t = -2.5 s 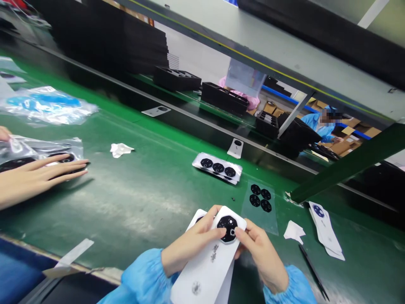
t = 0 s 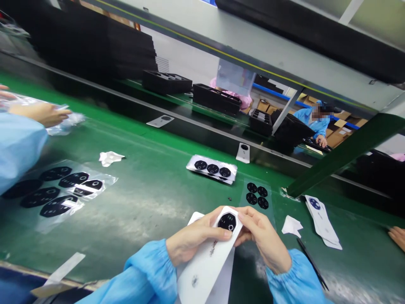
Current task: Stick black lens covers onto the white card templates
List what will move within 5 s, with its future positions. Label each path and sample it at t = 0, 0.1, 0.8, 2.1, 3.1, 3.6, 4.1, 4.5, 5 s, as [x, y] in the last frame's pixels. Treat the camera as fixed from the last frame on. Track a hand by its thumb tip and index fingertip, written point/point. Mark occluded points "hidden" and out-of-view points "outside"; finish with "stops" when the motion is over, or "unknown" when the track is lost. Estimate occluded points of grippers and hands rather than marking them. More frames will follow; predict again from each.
white card with black lens cover: [210, 256] [210, 257] [208, 255] [226, 263] [218, 244] [219, 230] [217, 233] [218, 236] [217, 237]
left hand: [234, 237]/[240, 215] [234, 238]/[240, 215] [233, 230]/[239, 221] [232, 216]/[218, 223] [234, 216]/[230, 213] [237, 209]/[239, 211] [237, 211]/[240, 215] stops
right hand: [238, 211]/[229, 213] [238, 212]/[230, 214] [238, 208]/[236, 212] [235, 215]/[235, 221] [245, 206]/[239, 214] [249, 211]/[239, 205] [249, 209]/[240, 206] [252, 203]/[242, 210] [251, 200]/[241, 210]

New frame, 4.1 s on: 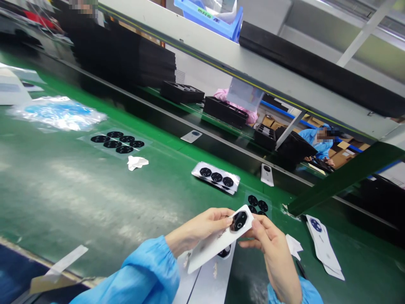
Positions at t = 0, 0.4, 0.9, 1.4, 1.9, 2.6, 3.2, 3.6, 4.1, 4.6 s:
white card with black lens cover: [219, 241] [219, 244] [218, 246] [218, 244] [220, 251] [225, 258] [227, 255] [226, 255] [227, 255] [220, 252]
left hand: [240, 220]/[242, 226] [239, 221]/[241, 225] [238, 221]/[239, 226] [236, 221]/[239, 213] [234, 223]/[240, 215] [232, 230]/[237, 220] [234, 228]/[235, 222] [236, 228]/[235, 222] [236, 229]/[236, 222] [240, 232]/[237, 221]
right hand: [252, 220]/[243, 217] [255, 215]/[244, 221] [254, 211]/[243, 221] [251, 216]/[244, 226] [245, 221]/[243, 229] [246, 219]/[242, 225] [248, 219]/[244, 224] [248, 220]/[244, 223] [247, 220]/[244, 224] [248, 219]/[248, 233]

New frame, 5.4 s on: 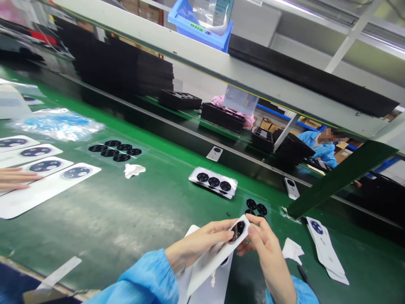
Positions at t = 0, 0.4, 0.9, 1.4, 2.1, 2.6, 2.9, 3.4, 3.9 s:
left hand: [239, 235]/[247, 237] [239, 234]/[249, 236] [239, 233]/[248, 236] [237, 251]/[239, 216] [234, 237]/[234, 238] [233, 243]/[231, 238] [233, 247]/[233, 237] [234, 254]/[234, 238] [232, 250]/[234, 235]
right hand: [250, 223]/[244, 218] [251, 221]/[244, 220] [252, 220]/[244, 223] [243, 234]/[239, 229] [241, 243]/[241, 252] [238, 239]/[239, 251] [236, 243]/[237, 247] [238, 245]/[239, 247] [241, 240]/[241, 250]

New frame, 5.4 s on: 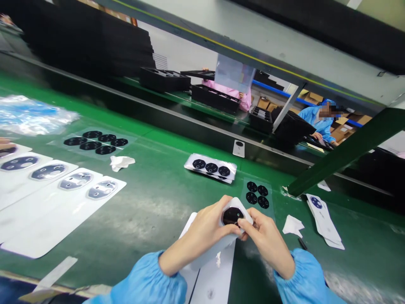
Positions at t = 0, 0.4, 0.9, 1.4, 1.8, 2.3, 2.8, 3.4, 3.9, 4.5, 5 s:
white card with black lens cover: [218, 232] [231, 192] [230, 195] [226, 196] [225, 185] [221, 180] [223, 181] [222, 175] [221, 173] [220, 171] [221, 184]
left hand: [241, 227]/[238, 212] [237, 219]/[239, 210] [236, 198]/[233, 217] [232, 196]/[231, 215] [239, 206]/[235, 208] [229, 198]/[230, 195] [229, 199]/[229, 193] [226, 191]/[226, 190] [228, 193]/[228, 187] [224, 191]/[223, 190] [228, 189]/[228, 190]
right hand: [238, 218]/[241, 228] [251, 203]/[244, 201] [251, 202]/[246, 217] [248, 200]/[241, 214] [239, 203]/[230, 210] [231, 202]/[227, 198] [229, 203]/[227, 199] [228, 196]/[224, 197] [229, 195]/[228, 192] [225, 192]/[225, 191] [237, 193]/[231, 192]

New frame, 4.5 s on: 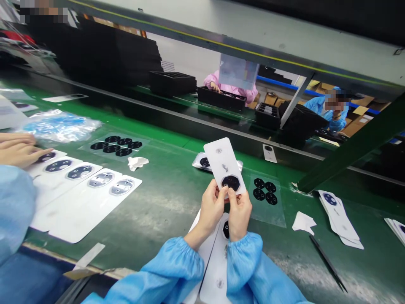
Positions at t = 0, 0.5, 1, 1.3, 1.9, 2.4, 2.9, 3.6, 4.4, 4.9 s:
white card with black lens cover: [225, 167] [225, 179] [226, 184] [224, 179] [220, 184] [226, 186] [231, 189] [233, 192] [228, 190] [229, 190]
small white wiping cloth: [304, 223] [304, 223] [304, 223] [304, 223] [304, 223] [302, 218] [247, 212] [264, 212] [273, 202] [263, 201]
left hand: [229, 186]/[228, 186] [233, 183]/[233, 185] [232, 185]/[234, 188] [235, 191]/[234, 190] [234, 190]/[234, 193] [236, 197]/[231, 200] [242, 202]/[242, 208] [237, 197]/[238, 202] [239, 197]/[237, 205] [244, 201]/[238, 207]
right hand: [230, 187]/[231, 186] [242, 187]/[236, 187] [246, 190]/[241, 185] [238, 192]/[243, 182] [258, 189]/[253, 181] [297, 213]/[298, 216] [250, 208]/[243, 208] [271, 212]/[264, 207] [273, 208]/[266, 206] [266, 208]/[259, 206]

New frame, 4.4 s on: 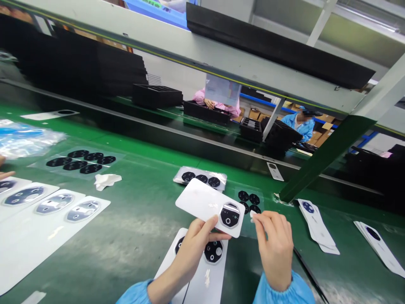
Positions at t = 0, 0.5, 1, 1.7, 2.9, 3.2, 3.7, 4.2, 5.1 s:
white card with black lens cover: [209, 207] [210, 206] [213, 209] [218, 213] stops
small white wiping cloth: [254, 216] [243, 216] [263, 217] [280, 244] stops
left hand: [221, 214]/[219, 223] [226, 218]/[220, 225] [219, 213]/[219, 215] [223, 210]/[230, 211] [220, 210]/[215, 196] [226, 216]/[228, 203] [225, 219]/[227, 210] [227, 219]/[231, 220] [217, 213]/[217, 199]
right hand: [254, 222]/[248, 221] [247, 223]/[241, 222] [267, 217]/[263, 216] [245, 214]/[242, 214] [243, 215]/[240, 211] [248, 214]/[245, 207] [247, 216]/[246, 209] [249, 216]/[247, 208] [250, 216]/[246, 217]

